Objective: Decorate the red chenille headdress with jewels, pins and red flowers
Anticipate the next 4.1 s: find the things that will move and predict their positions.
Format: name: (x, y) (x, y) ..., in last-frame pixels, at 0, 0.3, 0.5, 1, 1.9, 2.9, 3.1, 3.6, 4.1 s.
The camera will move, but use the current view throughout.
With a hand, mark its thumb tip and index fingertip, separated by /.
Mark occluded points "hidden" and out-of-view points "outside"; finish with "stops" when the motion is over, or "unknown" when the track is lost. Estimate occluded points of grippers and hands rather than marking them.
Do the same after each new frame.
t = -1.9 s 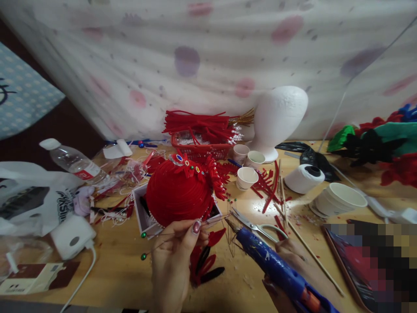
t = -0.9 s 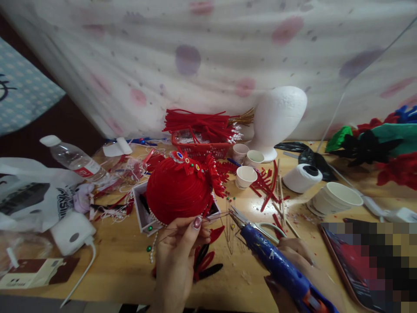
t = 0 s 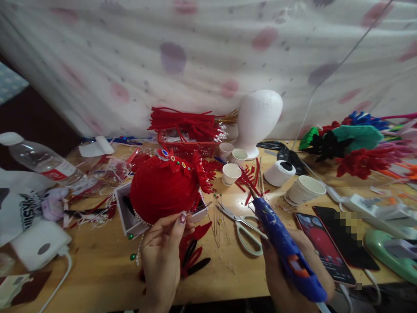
blue hot glue gun: (284, 246) (268, 237) (262, 237) (261, 235) hidden (275, 268) (282, 248) (298, 220) (311, 228)
bunch of bead-tipped wire pins: (173, 224) (174, 222) (175, 222) (176, 218) (179, 218) (186, 218) (184, 223) (162, 224) (102, 205)
left hand: (184, 214)/(179, 216) (183, 213)/(181, 214) (185, 215)/(182, 214) (186, 214)/(183, 215) (190, 215)/(185, 215) (199, 218)/(193, 217) (198, 220)/(189, 218) (179, 217)/(171, 217) (121, 199)/(121, 198)
right hand: (260, 229)/(263, 222) (257, 233)/(247, 237) (249, 237)/(247, 248) (247, 235)/(248, 246) unknown

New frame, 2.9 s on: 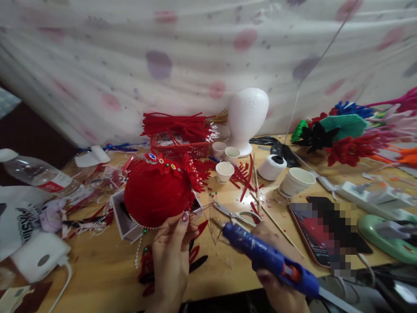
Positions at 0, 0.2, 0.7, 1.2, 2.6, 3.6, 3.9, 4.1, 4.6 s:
blue hot glue gun: (267, 259) (274, 240) (292, 212) (306, 218) (304, 217) (291, 207) (283, 204) (293, 205) (293, 205)
bunch of bead-tipped wire pins: (177, 218) (174, 223) (151, 224) (92, 211) hidden (90, 210) (92, 197) (96, 190) (107, 181)
left hand: (189, 217)/(184, 217) (188, 218)/(180, 218) (167, 217)/(162, 218) (110, 204)/(111, 203) unknown
right hand: (252, 259)/(245, 250) (268, 235)/(266, 239) (281, 208)/(287, 220) (299, 232)/(314, 236) (293, 229)/(305, 244) (283, 222)/(294, 235) (246, 205)/(251, 210) (196, 171)/(199, 170) (158, 172)/(168, 165)

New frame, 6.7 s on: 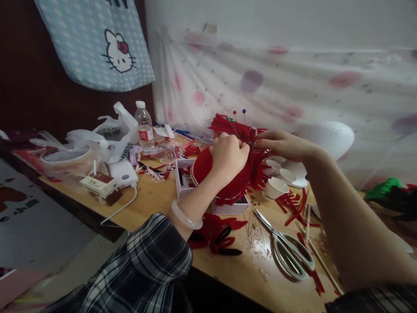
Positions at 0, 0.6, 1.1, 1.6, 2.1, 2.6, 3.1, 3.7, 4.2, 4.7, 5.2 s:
bunch of bead-tipped wire pins: (239, 132) (236, 133) (234, 135) (225, 138) (224, 138) (227, 136) (224, 135) (223, 139) (219, 139) stops
left hand: (241, 144)/(242, 153) (240, 145)/(239, 151) (237, 144)/(237, 152) (234, 145)/(234, 151) (235, 145)/(234, 149) (235, 147)/(236, 149) (235, 146)/(234, 148) (235, 146)/(230, 146) (231, 150)/(228, 147) (225, 150)/(219, 148) (230, 150)/(225, 148)
right hand: (250, 146)/(250, 151) (249, 147)/(249, 152) (249, 147)/(248, 152) (255, 151)/(248, 154) (252, 153)/(245, 152) (275, 154)/(267, 155) (269, 205)/(265, 188) (267, 196)/(277, 172) (259, 198)/(264, 177) (263, 202)/(263, 181) (268, 205)/(270, 183)

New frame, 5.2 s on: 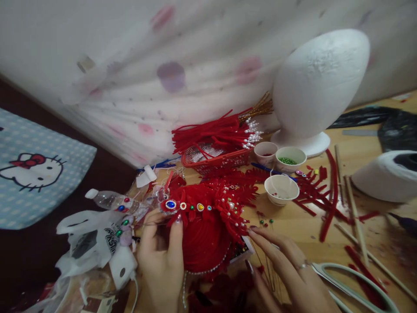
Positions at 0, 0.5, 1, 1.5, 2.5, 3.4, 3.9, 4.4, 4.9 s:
bunch of bead-tipped wire pins: (146, 222) (159, 206) (162, 203) (163, 205) (164, 202) (163, 202) stops
left hand: (174, 218)/(170, 215) (181, 216)/(183, 212) (179, 210)/(181, 215) (181, 212)/(183, 213) (181, 212)/(184, 212) (181, 211)/(184, 210) stops
right hand: (264, 265)/(249, 233) (222, 249)/(213, 223) (217, 244)/(206, 220) (220, 239)/(206, 218) (219, 240)/(206, 218) (219, 234)/(206, 215) stops

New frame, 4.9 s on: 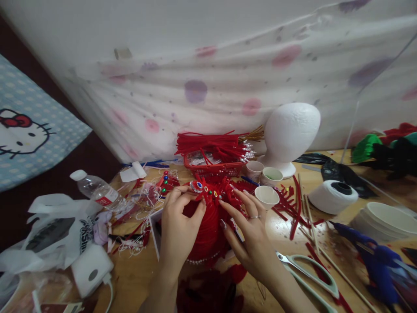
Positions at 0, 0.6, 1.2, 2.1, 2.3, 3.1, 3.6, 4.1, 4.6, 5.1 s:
bunch of bead-tipped wire pins: (180, 187) (181, 187) (180, 186) (182, 189) (188, 191) (181, 193) (181, 193) (180, 196) (190, 188) (189, 190)
left hand: (199, 199)/(203, 196) (200, 199)/(203, 195) (196, 206)/(192, 196) (189, 197)/(191, 196) (193, 197)/(194, 197) (188, 196)/(186, 201) (190, 198)/(192, 200) (188, 202)/(194, 199) (195, 194)/(197, 192) (197, 194)/(197, 191)
right hand: (229, 222)/(220, 203) (228, 222)/(219, 203) (240, 219)/(241, 194) (224, 222)/(221, 201) (224, 222)/(221, 201) (224, 223)/(220, 200) (225, 224)/(221, 200) (225, 224)/(218, 201) (226, 225)/(220, 201) (221, 223)/(220, 196)

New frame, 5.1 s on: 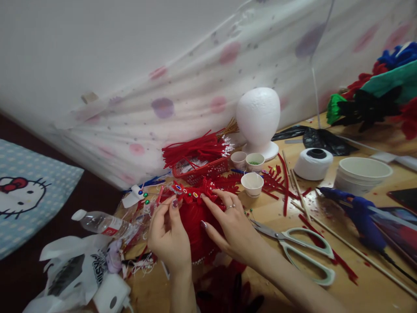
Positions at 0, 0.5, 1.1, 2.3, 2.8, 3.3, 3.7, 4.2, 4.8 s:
bunch of bead-tipped wire pins: (166, 200) (171, 195) (165, 199) (163, 211) (156, 225) (162, 223) (165, 207) (168, 200) (169, 188)
left hand: (173, 202)/(175, 198) (177, 200)/(177, 194) (174, 201)/(174, 197) (169, 226)/(165, 215) (163, 233)/(156, 228) (162, 227)/(160, 216) (177, 219)/(169, 201) (180, 206)/(179, 205) (180, 195)/(179, 194)

